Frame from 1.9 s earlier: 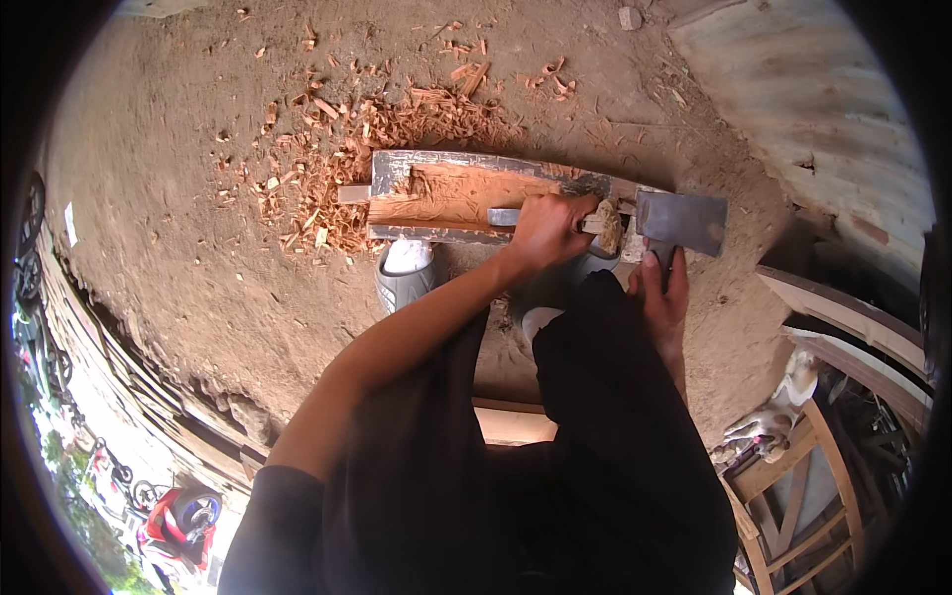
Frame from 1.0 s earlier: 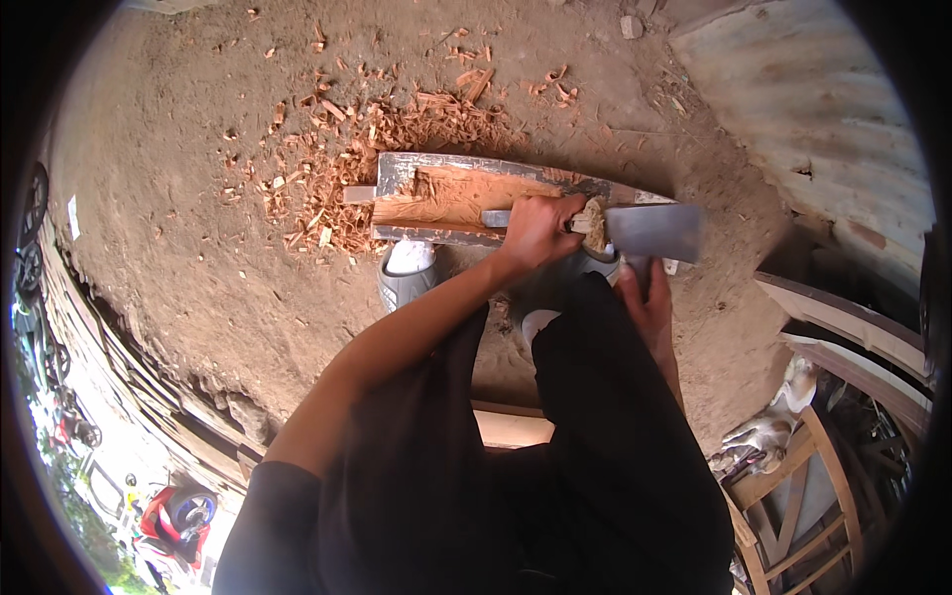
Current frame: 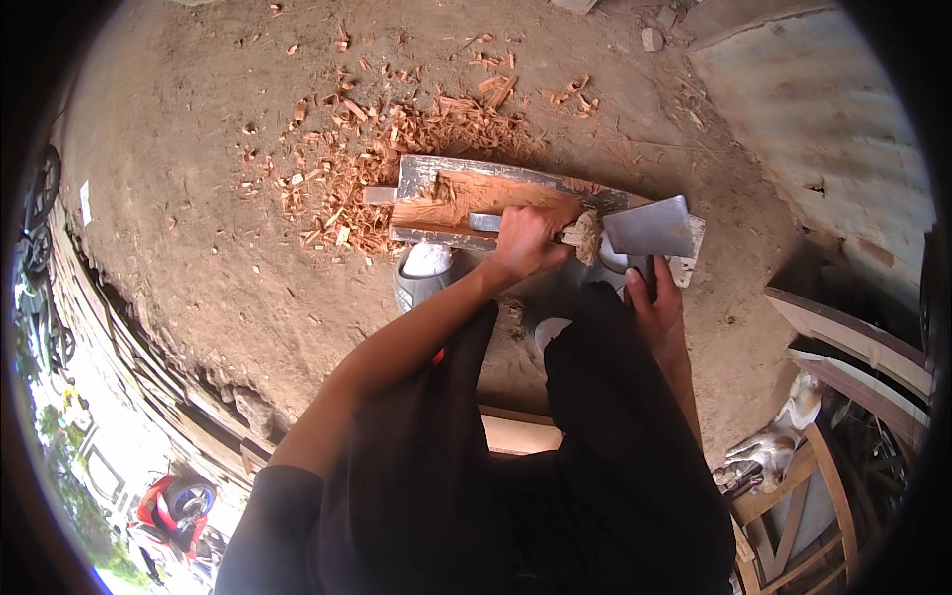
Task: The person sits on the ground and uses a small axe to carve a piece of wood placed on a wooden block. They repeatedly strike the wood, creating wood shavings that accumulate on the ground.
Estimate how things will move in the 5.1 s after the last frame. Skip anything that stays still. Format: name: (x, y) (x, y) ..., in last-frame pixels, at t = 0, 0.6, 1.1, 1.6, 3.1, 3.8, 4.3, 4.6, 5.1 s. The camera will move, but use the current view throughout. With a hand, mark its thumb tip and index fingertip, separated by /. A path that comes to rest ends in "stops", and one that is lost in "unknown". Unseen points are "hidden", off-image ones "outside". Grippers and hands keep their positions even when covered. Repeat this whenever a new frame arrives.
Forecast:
small axe with wooden handle: (644, 244) (639, 249) (613, 244) (592, 251) (627, 226) (590, 238) (628, 239) (617, 222) (580, 216)
chisel with frayed wooden handle: (534, 229) (519, 224) (504, 225) (486, 224) (490, 209) (478, 220) (483, 215) (475, 215) (471, 212)
left hand: (568, 238)/(574, 216) (551, 242)/(572, 200) (540, 235)/(550, 206) (529, 235)/(522, 215) (524, 215)/(527, 190) (518, 229)/(525, 198) (517, 222)/(524, 192) (516, 220)/(522, 191) (505, 221)/(516, 191)
right hand: (630, 271)/(635, 255) (622, 272)/(633, 252) (604, 273)/(612, 258) (585, 275)/(593, 255) (595, 251)/(602, 247) (582, 258)/(587, 235) (591, 258)/(598, 249) (593, 247)/(596, 235) (579, 246)/(586, 237)

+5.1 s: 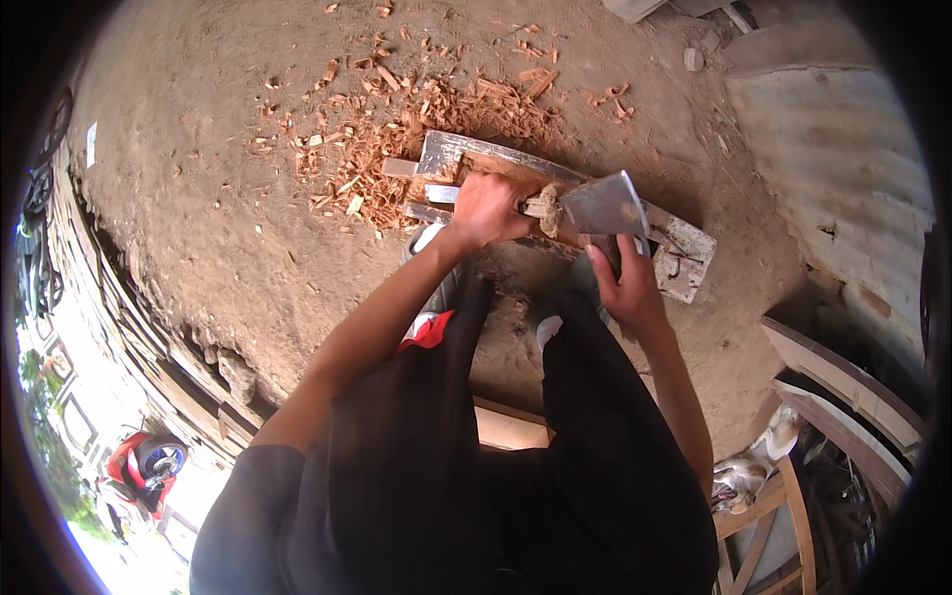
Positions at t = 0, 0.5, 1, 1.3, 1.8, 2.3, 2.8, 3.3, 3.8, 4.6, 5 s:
small axe with wooden handle: (604, 222) (617, 230) (583, 239) (579, 220) (633, 232) stops
chisel with frayed wooden handle: (492, 201) (474, 201) (471, 202) (363, 191) (408, 186) (393, 184) (317, 183) (398, 193) (460, 178) (420, 188) (412, 184)
left hand: (526, 215)/(541, 186) (509, 216)/(516, 195) (505, 212)/(509, 190) (401, 183)/(393, 171) (407, 150)/(403, 183) (376, 157)/(377, 188) (320, 157)/(317, 184) (389, 161)/(393, 183) (459, 160)/(457, 175) (421, 166)/(421, 181) (411, 160)/(413, 179)
right hand: (599, 251)/(606, 244) (596, 255)/(602, 240) (574, 265)/(583, 246) (577, 252)/(577, 233) (641, 245)/(620, 240) (637, 241)/(615, 237) stops

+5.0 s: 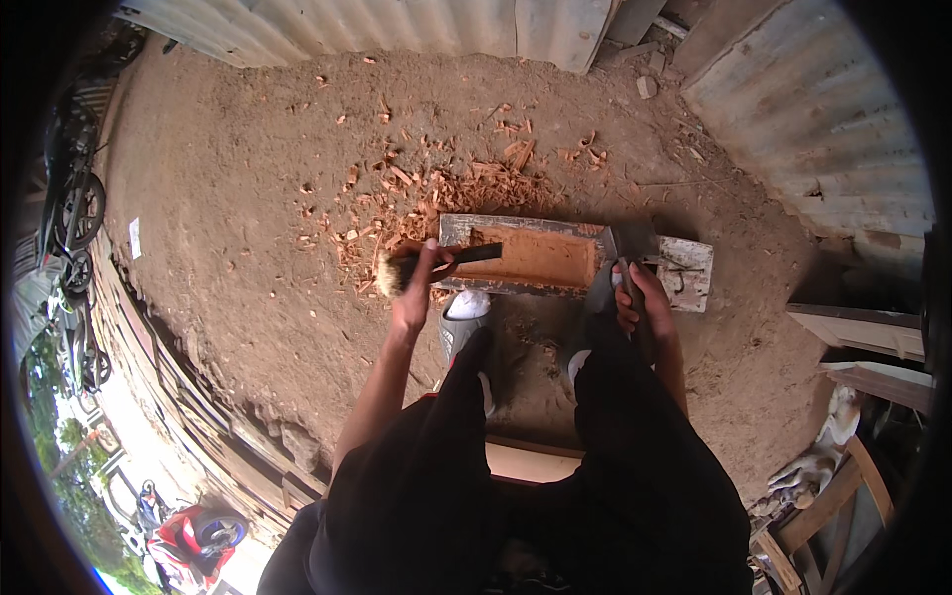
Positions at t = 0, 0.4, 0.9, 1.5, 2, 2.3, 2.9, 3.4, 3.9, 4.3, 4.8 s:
chisel with frayed wooden handle: (436, 259) (395, 272) (391, 266) (385, 269) (407, 278) (483, 268) (495, 248) (444, 254) (438, 266) (450, 265) (436, 266)
left hand: (431, 240)/(436, 254) (406, 247)/(407, 261) (402, 243)/(403, 258) (395, 247)/(394, 260) (432, 253)/(426, 258) (488, 244)/(489, 257) (484, 228)/(488, 234) (473, 242)/(467, 242) (442, 255)/(440, 250) (443, 253)/(443, 251) (433, 257)/(433, 252)

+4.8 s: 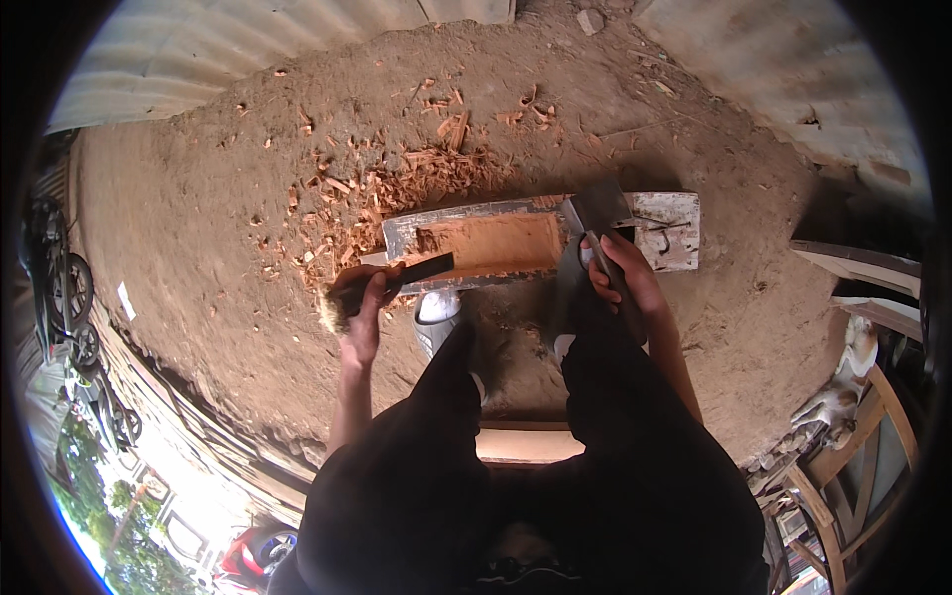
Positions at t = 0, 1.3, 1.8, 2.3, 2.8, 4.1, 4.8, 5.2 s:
small axe with wooden handle: (595, 229) (726, 193) hidden (871, 126) (828, 63) (717, 58) (827, 201) (854, 249)
chisel with frayed wooden handle: (385, 281) (135, 382) (177, 504) (132, 335) (205, 202) (212, 376) (243, 308) (254, 294)
left hand: (379, 273)/(379, 267) (142, 351)/(135, 329) (301, 535)/(235, 497) (163, 304)/(147, 276) (221, 218)/(204, 187) (240, 348)/(224, 344) (247, 290)/(241, 284) (265, 286)/(255, 285)
right hand: (608, 237)/(587, 244) (745, 173)/(733, 174) unknown

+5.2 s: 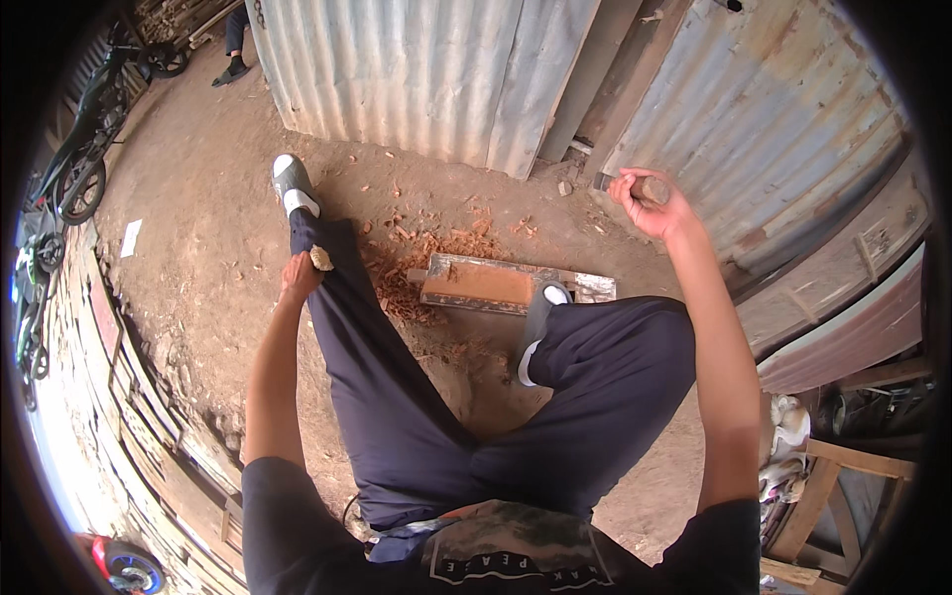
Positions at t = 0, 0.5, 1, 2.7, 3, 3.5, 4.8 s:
small axe with wooden handle: (637, 187) (651, 189) (627, 229) (530, 296) (576, 298) (560, 317) (476, 300)
chisel with frayed wooden handle: (303, 269) (313, 290) (321, 284) (498, 330) (507, 345) (515, 323) (469, 334)
left hand: (316, 268)/(308, 264) (335, 280)/(321, 265) (343, 272)/(333, 266) (504, 345)/(525, 314) (511, 370)/(529, 334) (544, 344)/(535, 313) (493, 346)/(489, 340)
right hand: (632, 168)/(617, 176) (657, 171)/(646, 175) (626, 225)/(610, 226) (533, 304)/(539, 302) (566, 314)/(561, 318) (553, 324)/(558, 321) (674, 261)/(678, 257)

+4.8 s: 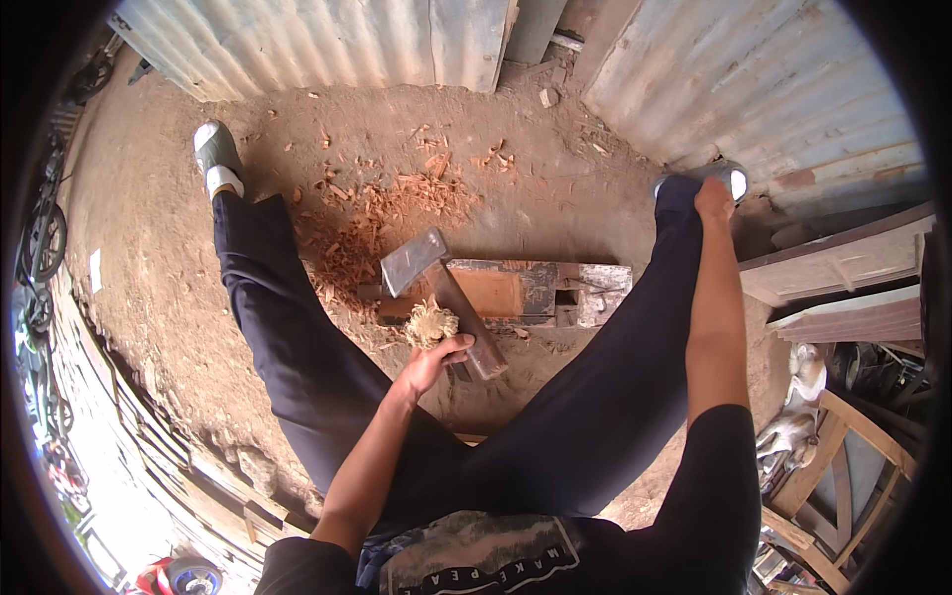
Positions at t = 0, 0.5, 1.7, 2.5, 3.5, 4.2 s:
small axe with wooden handle: (437, 280) (452, 281) (581, 311) (580, 307) (551, 337) (543, 333)
chisel with frayed wooden handle: (433, 327) (443, 333) (507, 323) (497, 293) (496, 298) (424, 281)
left hand: (463, 344)/(462, 328) (477, 347)/(456, 309) (527, 347)/(538, 316) (530, 311)/(524, 291) (532, 312)/(528, 289) (448, 272)/(444, 262)
right hand: (702, 198)/(707, 191) (691, 191)/(698, 201) (565, 357)/(567, 344) (556, 341)/(556, 339) (526, 364)/(529, 368) (529, 359)/(529, 365)

